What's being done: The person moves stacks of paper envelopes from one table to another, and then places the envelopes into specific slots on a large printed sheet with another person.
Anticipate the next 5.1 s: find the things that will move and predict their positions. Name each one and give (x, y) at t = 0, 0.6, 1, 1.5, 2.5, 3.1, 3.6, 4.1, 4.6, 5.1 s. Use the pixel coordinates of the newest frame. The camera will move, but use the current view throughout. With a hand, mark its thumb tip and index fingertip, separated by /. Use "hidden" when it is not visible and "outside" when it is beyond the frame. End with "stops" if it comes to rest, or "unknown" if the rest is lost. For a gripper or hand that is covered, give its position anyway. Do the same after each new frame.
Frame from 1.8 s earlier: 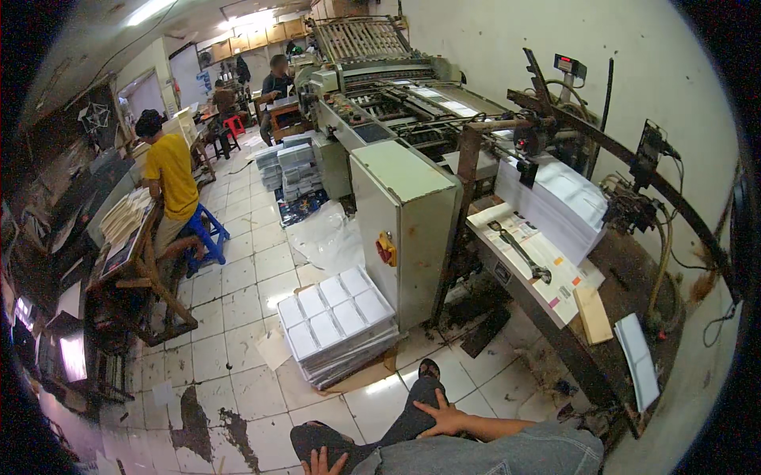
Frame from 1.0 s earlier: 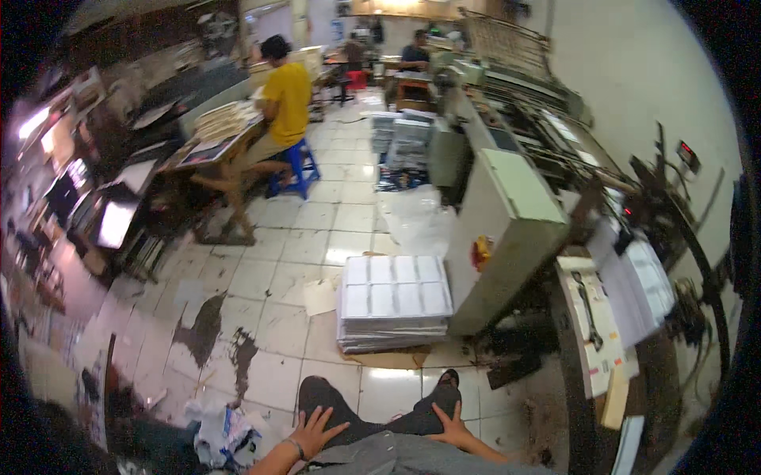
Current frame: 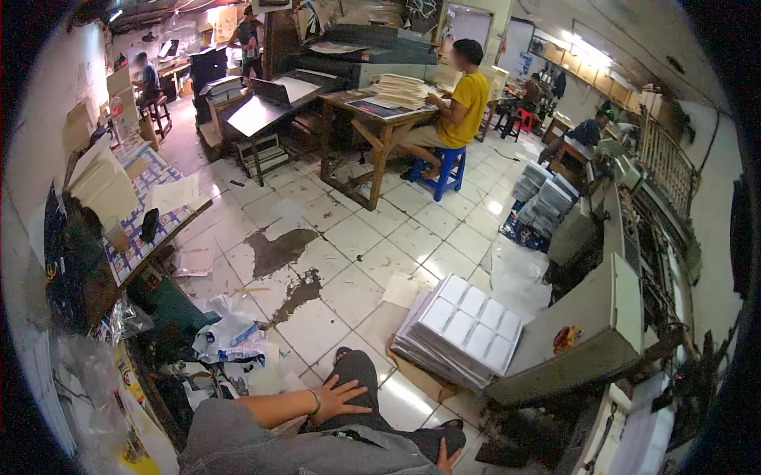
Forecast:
left hand: (320, 414)/(370, 410) (319, 415)/(372, 411) (322, 415)/(371, 410) (318, 414)/(365, 410) (331, 409)/(353, 403) (326, 409)/(351, 399) (335, 411)/(353, 401) (332, 410)/(355, 402) (411, 360)/(393, 368) (305, 447)/outside

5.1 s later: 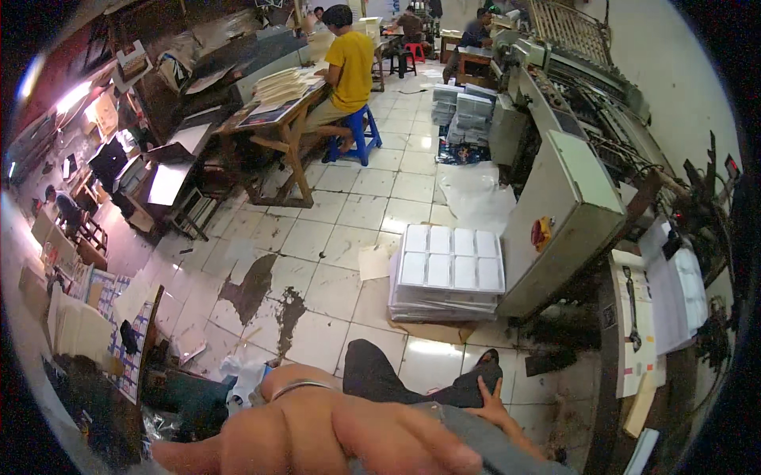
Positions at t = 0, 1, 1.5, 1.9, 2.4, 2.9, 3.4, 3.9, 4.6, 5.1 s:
left hand: (190, 471)/outside outside outside outside outside outside outside outside outside (404, 349)/(413, 312)

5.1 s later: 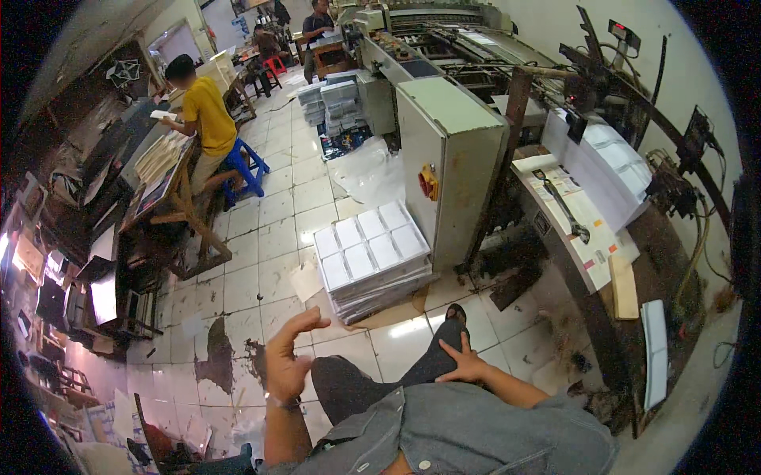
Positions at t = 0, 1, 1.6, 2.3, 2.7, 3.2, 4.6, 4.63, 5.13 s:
left hand: (315, 360)/(315, 321) (360, 378)/(344, 364) (361, 377)/(345, 364) (363, 376)/(347, 363) (360, 378)/(343, 363) (354, 371)/(345, 361) (370, 361)/(354, 350) (371, 360)/(354, 350) (363, 363)/(340, 349)
right hand: (438, 384)/(442, 342) (438, 383)/(441, 342) (438, 383)/(442, 343) (440, 380)/(443, 342) (437, 383)/(440, 343) (440, 388)/(430, 346) (453, 333)/(448, 315) (453, 329)/(448, 313) (429, 124)/(434, 77)

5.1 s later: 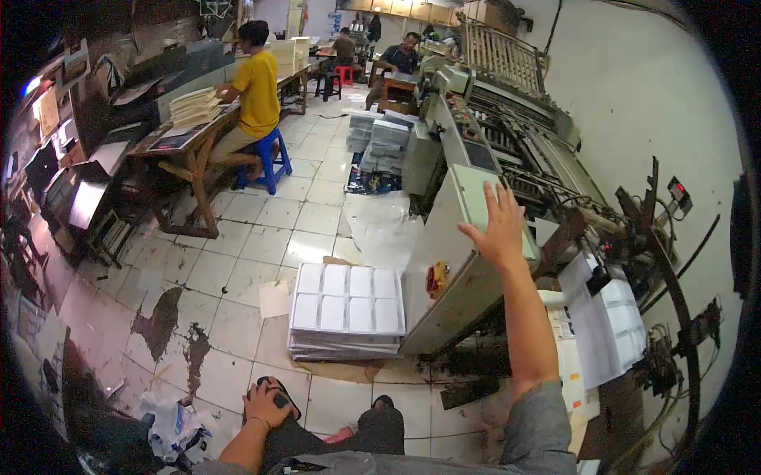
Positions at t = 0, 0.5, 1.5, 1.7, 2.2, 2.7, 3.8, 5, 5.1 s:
left hand: (293, 412)/(276, 387) (406, 337)/(397, 279) (292, 453)/(279, 429) (289, 428)/(275, 404) unknown

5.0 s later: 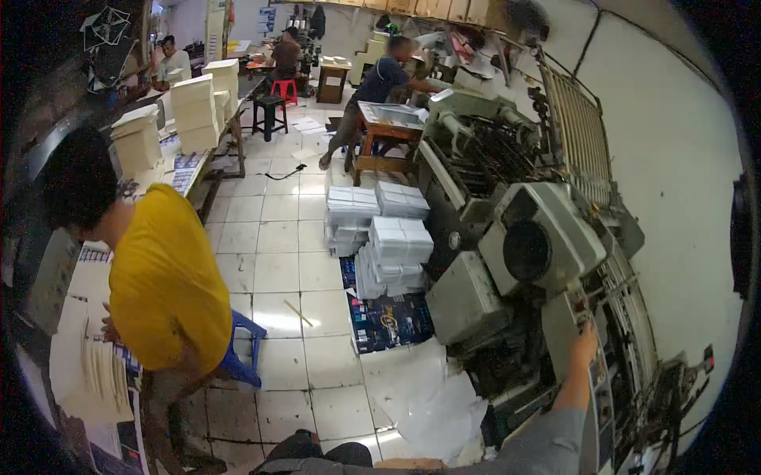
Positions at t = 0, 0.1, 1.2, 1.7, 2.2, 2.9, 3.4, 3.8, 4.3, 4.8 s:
left hand: (245, 472)/(234, 469) (249, 467)/(238, 464) (269, 269)/(260, 270) (267, 221)/(261, 223) (246, 212)/(246, 213) (330, 126)/(334, 124) (370, 114)/(371, 111) (376, 123)/(375, 119) stops
right hand: (579, 339)/(589, 321) (578, 343)/(588, 324) (342, 268)/(348, 246) (357, 253)/(369, 253) (326, 186)/(334, 185) (460, 114)/(472, 106) (462, 106)/(475, 105) stops

